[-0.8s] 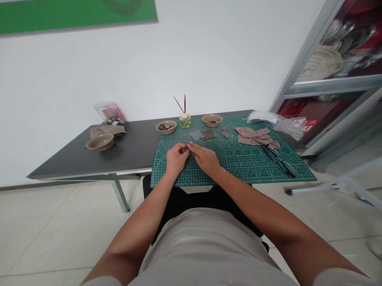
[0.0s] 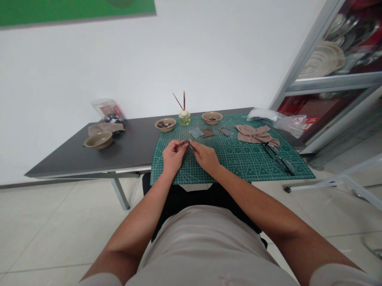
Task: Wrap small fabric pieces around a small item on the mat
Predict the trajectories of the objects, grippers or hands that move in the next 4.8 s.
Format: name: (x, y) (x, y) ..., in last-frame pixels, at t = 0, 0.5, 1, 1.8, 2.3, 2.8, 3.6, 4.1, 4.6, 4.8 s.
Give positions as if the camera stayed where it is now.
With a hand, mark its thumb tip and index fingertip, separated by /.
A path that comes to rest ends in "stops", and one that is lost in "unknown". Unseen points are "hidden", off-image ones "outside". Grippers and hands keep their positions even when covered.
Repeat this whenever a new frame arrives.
left hand: (187, 145)/(185, 144) (189, 145)/(188, 145) (188, 145)/(187, 145) (187, 144)/(190, 140) (188, 148)/(191, 141) (188, 148)/(192, 142) (186, 149)/(191, 143) stops

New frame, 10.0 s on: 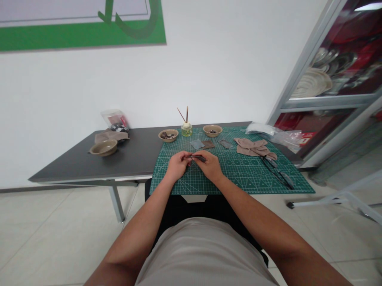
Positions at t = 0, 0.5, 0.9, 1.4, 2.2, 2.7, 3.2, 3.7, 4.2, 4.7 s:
small dark brown item: (190, 156) (190, 157) (188, 153) (191, 154) (190, 155) (190, 155) (190, 156) (190, 157) (190, 156) (185, 150)
left hand: (190, 160)/(193, 156) (190, 160)/(193, 155) (188, 157)/(191, 152) (192, 157)/(193, 154) (191, 157)/(193, 155) (191, 158)/(193, 156) (190, 159)/(193, 157) (191, 159)/(193, 159) (191, 159)/(193, 157) (184, 150)/(187, 150)
right hand: (194, 158)/(192, 157) (194, 158)/(192, 157) (198, 153)/(197, 153) (197, 154)/(197, 151) (195, 156)/(196, 154) (195, 157)/(194, 155) (195, 158)/(194, 156) (195, 158)/(194, 155) (195, 158)/(194, 155) (200, 152)/(200, 150)

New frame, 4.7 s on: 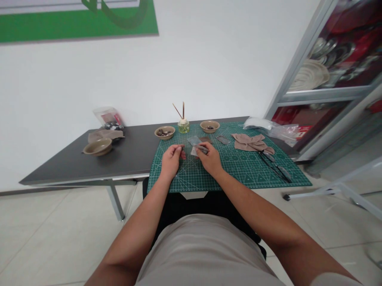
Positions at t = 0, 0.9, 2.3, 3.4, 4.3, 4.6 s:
small gray fabric piece: (197, 150) (185, 149) (185, 150) (187, 153) (185, 156) (186, 157)
small dark brown item: (181, 148) (180, 149) (180, 149) (179, 150) (191, 154) (191, 155)
left hand: (181, 148)/(183, 147) (185, 152)/(180, 149) (184, 153)/(182, 150) (180, 148)/(174, 149) (184, 158)/(187, 152) (185, 158)/(187, 156)
right hand: (197, 149)/(197, 147) (189, 150)/(183, 146) (186, 153)/(180, 147) (185, 154)/(186, 146) (191, 156)/(188, 152) (189, 156)/(188, 157)

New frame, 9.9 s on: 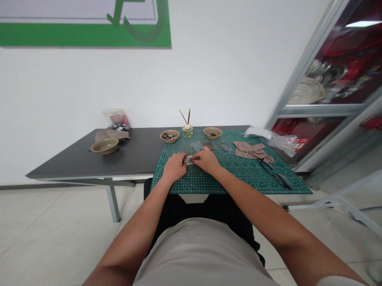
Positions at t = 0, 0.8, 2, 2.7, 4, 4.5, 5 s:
small gray fabric piece: (189, 160) (190, 160) (190, 160) (192, 160) (199, 154) stops
small dark brown item: (193, 158) (196, 156) (196, 162) (187, 159) (186, 153) stops
left hand: (184, 163)/(188, 156) (185, 163)/(188, 158) (185, 163)/(189, 159) (187, 160)/(188, 161) (189, 156)/(185, 153) (190, 158)/(187, 155) (192, 158)/(190, 157)
right hand: (191, 160)/(190, 160) (194, 159)/(193, 158) (195, 164)/(194, 163) (188, 162)/(186, 158) (196, 156)/(195, 154) stops

